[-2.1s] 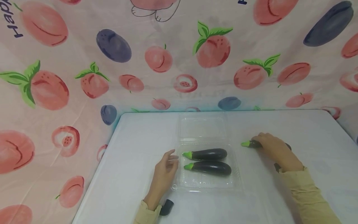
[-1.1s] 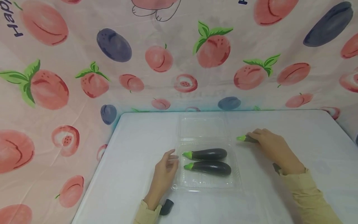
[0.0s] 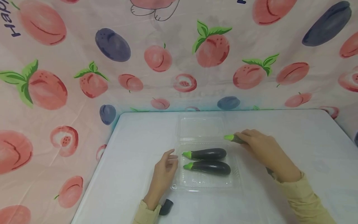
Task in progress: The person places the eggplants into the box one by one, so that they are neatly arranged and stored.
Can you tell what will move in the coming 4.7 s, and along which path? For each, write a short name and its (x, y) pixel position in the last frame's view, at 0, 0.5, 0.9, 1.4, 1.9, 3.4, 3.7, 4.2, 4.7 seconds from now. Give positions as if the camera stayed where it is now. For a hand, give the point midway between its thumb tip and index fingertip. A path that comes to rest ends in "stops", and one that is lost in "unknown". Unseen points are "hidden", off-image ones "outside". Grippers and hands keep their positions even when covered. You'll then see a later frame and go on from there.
dark purple eggplant with green stem: (250, 141) (243, 143) (235, 147) (223, 154) (216, 159) (206, 170) (205, 171) (206, 173) (205, 176)
right hand: (240, 140) (233, 142) (224, 146) (214, 153) (208, 160) (199, 171) (199, 173) (198, 174) (198, 178)

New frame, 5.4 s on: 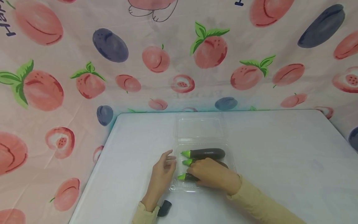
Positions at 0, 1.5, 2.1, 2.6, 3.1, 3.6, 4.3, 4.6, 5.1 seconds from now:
left hand: (175, 155) (175, 155) (172, 151) (170, 146) (169, 141) unknown
right hand: (196, 179) (196, 178) (199, 168) (205, 155) (212, 145) (220, 136) (225, 131) stops

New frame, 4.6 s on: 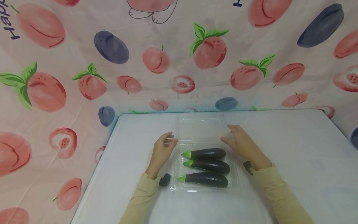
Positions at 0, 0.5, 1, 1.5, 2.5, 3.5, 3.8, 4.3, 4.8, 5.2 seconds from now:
right hand: (225, 132) (225, 133) (225, 134) (225, 134) (225, 131) (228, 130) (228, 130) (229, 133) (229, 136) (229, 138)

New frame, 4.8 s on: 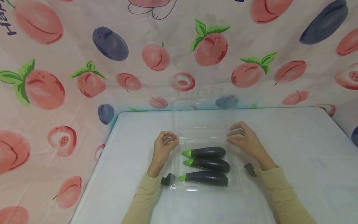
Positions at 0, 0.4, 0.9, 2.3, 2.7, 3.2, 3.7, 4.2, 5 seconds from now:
clear plastic clamshell box: (204, 149) (205, 151) (205, 155) (205, 161) (205, 161) (205, 162) stops
left hand: (177, 137) (178, 138) (178, 139) (175, 136) (174, 138) (175, 140) (176, 141) (176, 143) (174, 146)
right hand: (229, 134) (230, 136) (231, 138) (231, 139) (233, 138) (235, 136) (235, 141) (235, 144) (233, 144)

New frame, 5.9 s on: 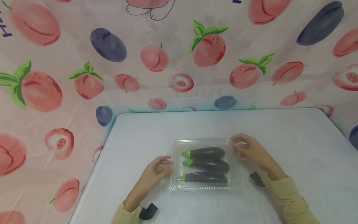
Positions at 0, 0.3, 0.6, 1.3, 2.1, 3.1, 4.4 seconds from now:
left hand: (172, 162) (172, 167) (172, 172) (173, 176) stops
right hand: (233, 143) (232, 144) (232, 143) (233, 143) (237, 153) (239, 168) (238, 168)

